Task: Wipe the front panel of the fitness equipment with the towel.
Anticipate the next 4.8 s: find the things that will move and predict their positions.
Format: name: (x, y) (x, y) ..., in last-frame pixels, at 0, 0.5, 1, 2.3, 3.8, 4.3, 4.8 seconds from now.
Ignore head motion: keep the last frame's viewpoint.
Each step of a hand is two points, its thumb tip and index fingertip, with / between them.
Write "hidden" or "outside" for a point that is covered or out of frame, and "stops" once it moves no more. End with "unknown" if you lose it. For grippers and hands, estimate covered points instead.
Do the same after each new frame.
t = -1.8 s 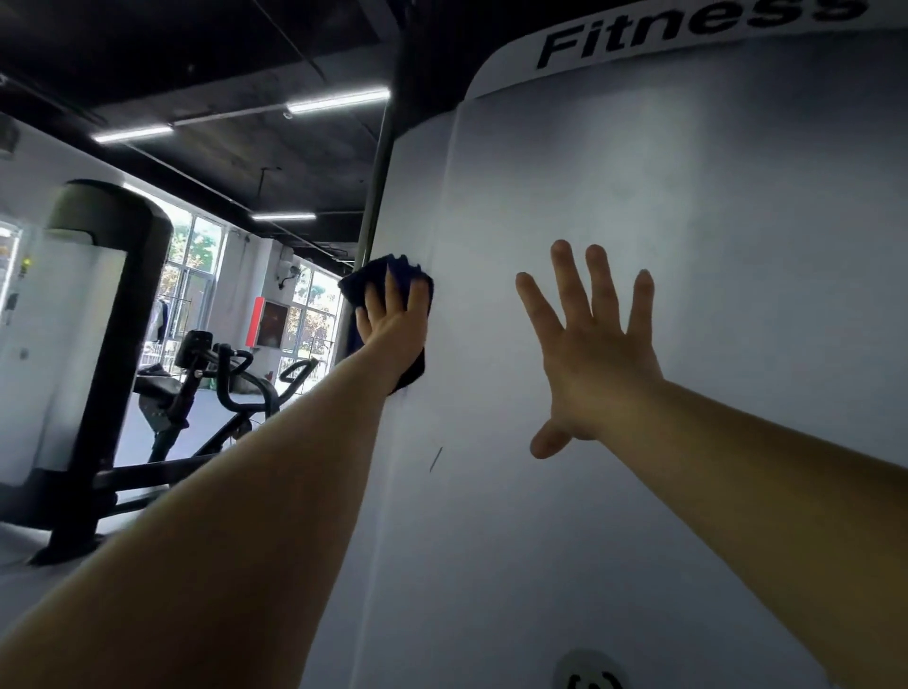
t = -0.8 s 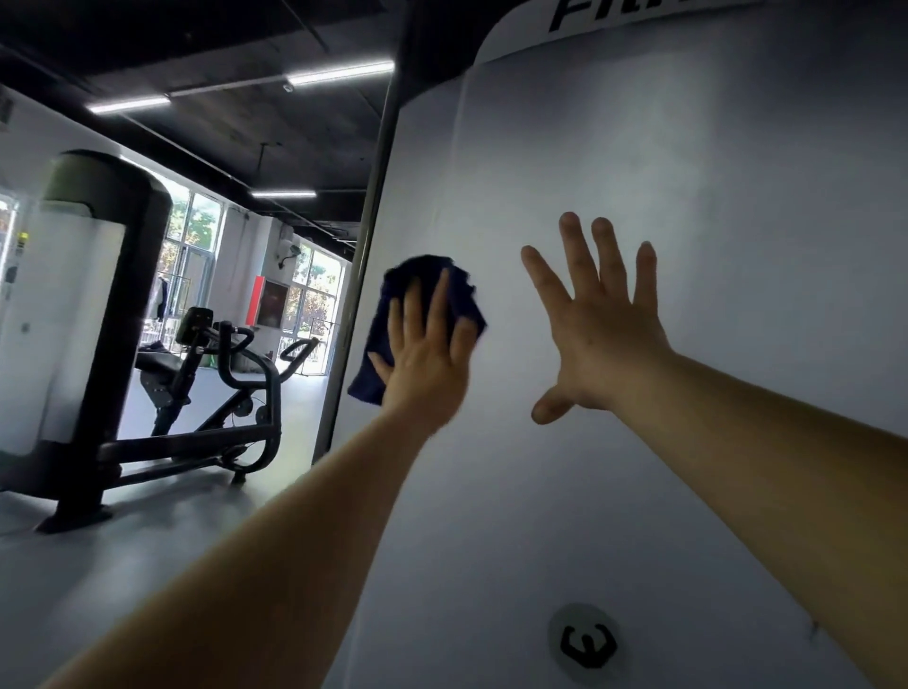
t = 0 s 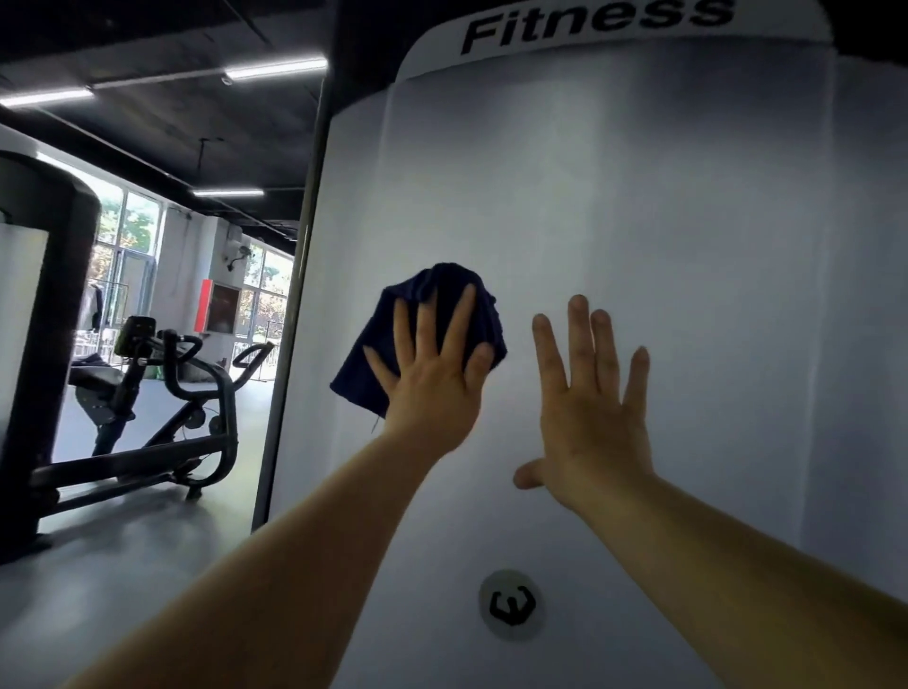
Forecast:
dark blue towel: (421, 338) (450, 315) (472, 412) (383, 445) (344, 387) (317, 343) (322, 418)
left hand: (481, 339)/(464, 285) (513, 315)/(487, 258) (534, 425)/(516, 364) (435, 445)/(401, 395) (378, 368)/(356, 339) (339, 315)/(319, 308) (349, 389)/(328, 378)
right hand: (503, 472)/(557, 311) (527, 480)/(618, 321) (530, 481)/(615, 321) (477, 476)/(486, 302) (432, 494)/(452, 325) (433, 494)/(445, 326) (433, 497)/(445, 331)

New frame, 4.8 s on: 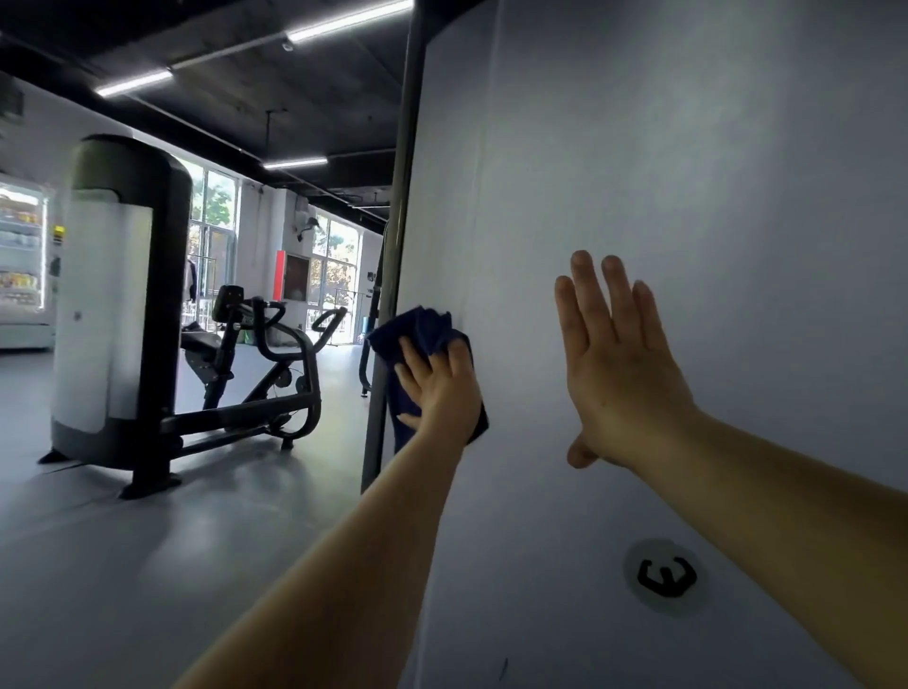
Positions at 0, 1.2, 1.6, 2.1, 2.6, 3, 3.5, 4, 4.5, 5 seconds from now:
dark blue towel: (427, 374) (497, 400) (591, 339) (722, 294) (842, 376) (894, 407) outside outside outside outside
left hand: (455, 343)/(428, 333) (548, 387)/(516, 336) (661, 359)/(640, 290) (806, 343)/(816, 261) outside outside outside (808, 437)/(901, 210) (856, 487)/(889, 237) (816, 443)/outside
right hand: (561, 457)/(581, 271) (633, 531)/(716, 369) (719, 513)/(902, 332) (777, 506)/outside (890, 610)/outside (906, 628)/outside outside outside outside outside

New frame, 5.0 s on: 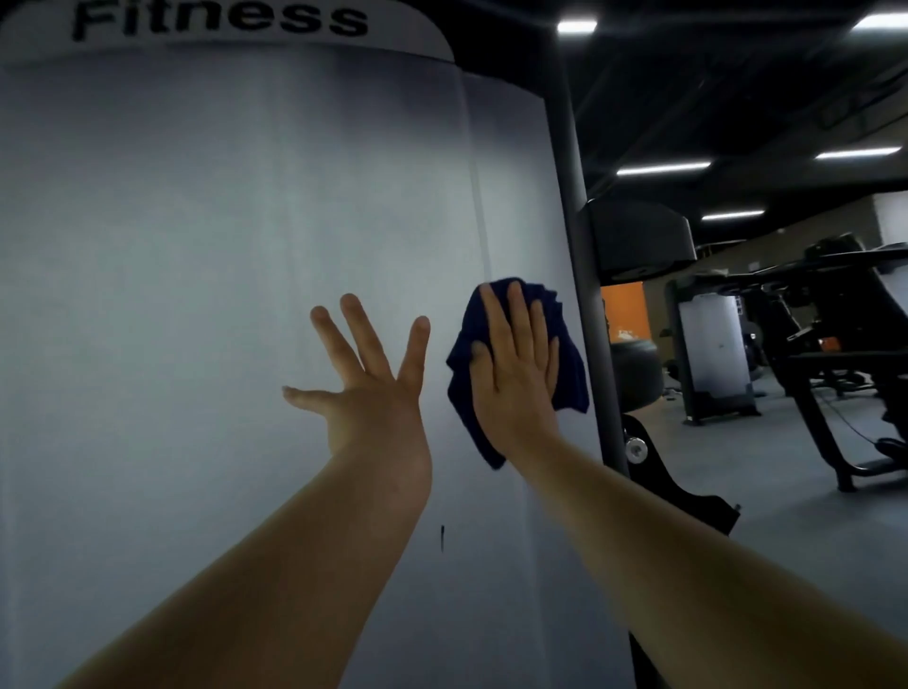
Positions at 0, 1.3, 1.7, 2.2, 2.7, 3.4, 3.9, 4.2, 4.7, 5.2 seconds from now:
dark blue towel: (516, 362) (537, 468) (507, 533) (496, 528) (475, 560) (505, 559) (530, 592) (554, 544) (483, 634) (477, 572)
left hand: (386, 471)/(403, 311) (410, 490)/(401, 321) (394, 542)/(387, 370) (389, 562)/(381, 390) (387, 600)/(371, 397) (392, 579)/(445, 438) (407, 605)/(483, 429) (433, 620)/(388, 412) (394, 642)/(371, 428) (393, 634)/(368, 427)
right hand: (486, 343)/(494, 288) (508, 443)/(535, 391) (459, 534)/(476, 464) (464, 512)/(465, 450) (440, 549)/(448, 488) (477, 533)/(502, 475) (508, 568)/(535, 509) (537, 517)/(558, 457) (437, 632)/(438, 565) (444, 562)/(453, 501)

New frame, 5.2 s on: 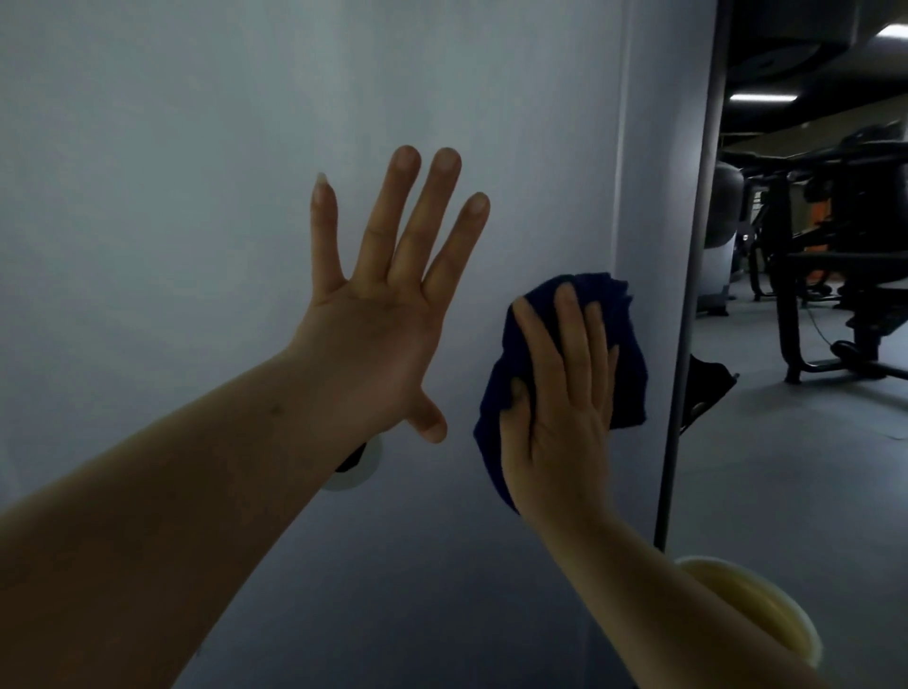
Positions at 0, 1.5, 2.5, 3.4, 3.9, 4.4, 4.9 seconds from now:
dark blue towel: (562, 381) (645, 395) (624, 560) (616, 615) (624, 567) (620, 639) (608, 640)
left hand: (460, 437)/(455, 179) (483, 399)/(621, 317) (512, 523)/(616, 403) (469, 582)/(596, 466) (520, 569)/(624, 487) (539, 571)/(606, 515) (512, 606)/(603, 559)
right hand: (521, 370)/(537, 303) (645, 349)/(688, 306) (601, 536)/(634, 486) (588, 609)/(616, 559) (607, 543)/(647, 503) (616, 611)/(641, 572) (628, 614)/(653, 592)

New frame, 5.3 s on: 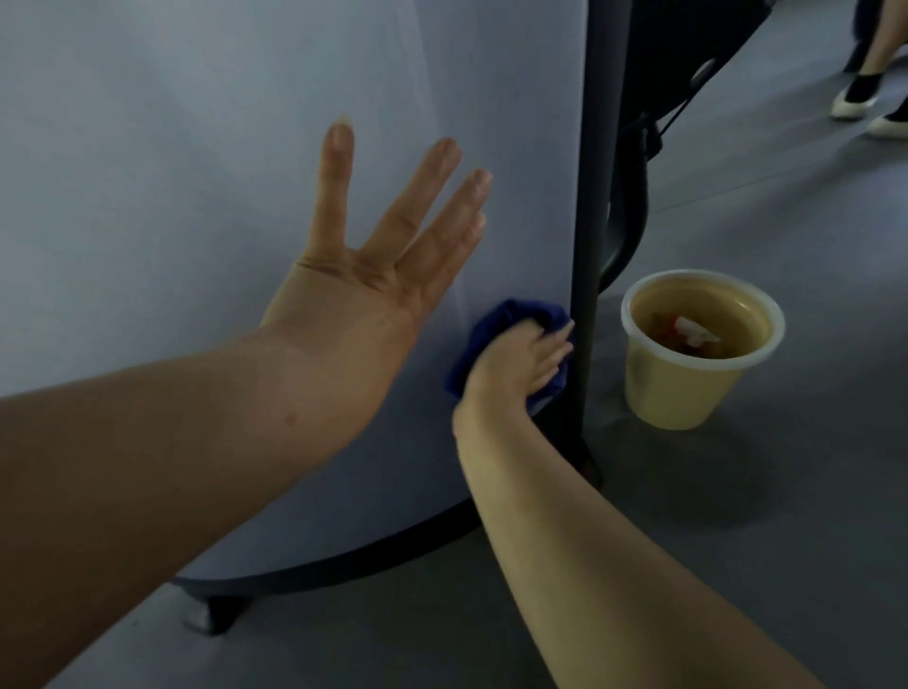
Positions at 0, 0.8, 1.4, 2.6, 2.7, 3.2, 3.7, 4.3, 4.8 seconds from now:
dark blue towel: (511, 355) (463, 382) (426, 255) (78, 39) outside outside outside outside hidden
right hand: (540, 335)/(566, 332) (451, 350)/(508, 309) (372, 286)/(380, 191) (97, 187)/outside outside outside unknown

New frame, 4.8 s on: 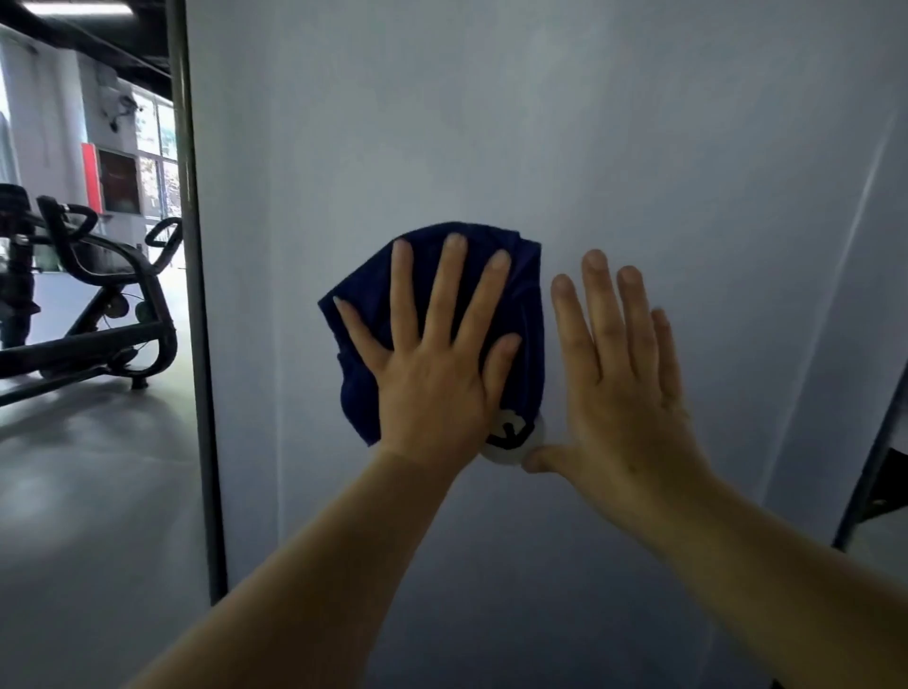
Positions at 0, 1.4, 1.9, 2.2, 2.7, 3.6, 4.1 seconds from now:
dark blue towel: (437, 332) (309, 379) (289, 374) (243, 337) (275, 380) (284, 440) (302, 549)
left hand: (502, 324)/(484, 253) (329, 353)/(284, 304) (306, 331)/(259, 296) (240, 313)/(199, 290) (280, 349)/(238, 319) (298, 419)/(249, 391) (332, 543)/(267, 505)
right hand: (517, 464)/(571, 281) (439, 488)/(408, 295) (442, 489)/(405, 301) (446, 498)/(411, 306) (442, 492)/(403, 304) (450, 517)/(440, 334) (463, 612)/(443, 447)

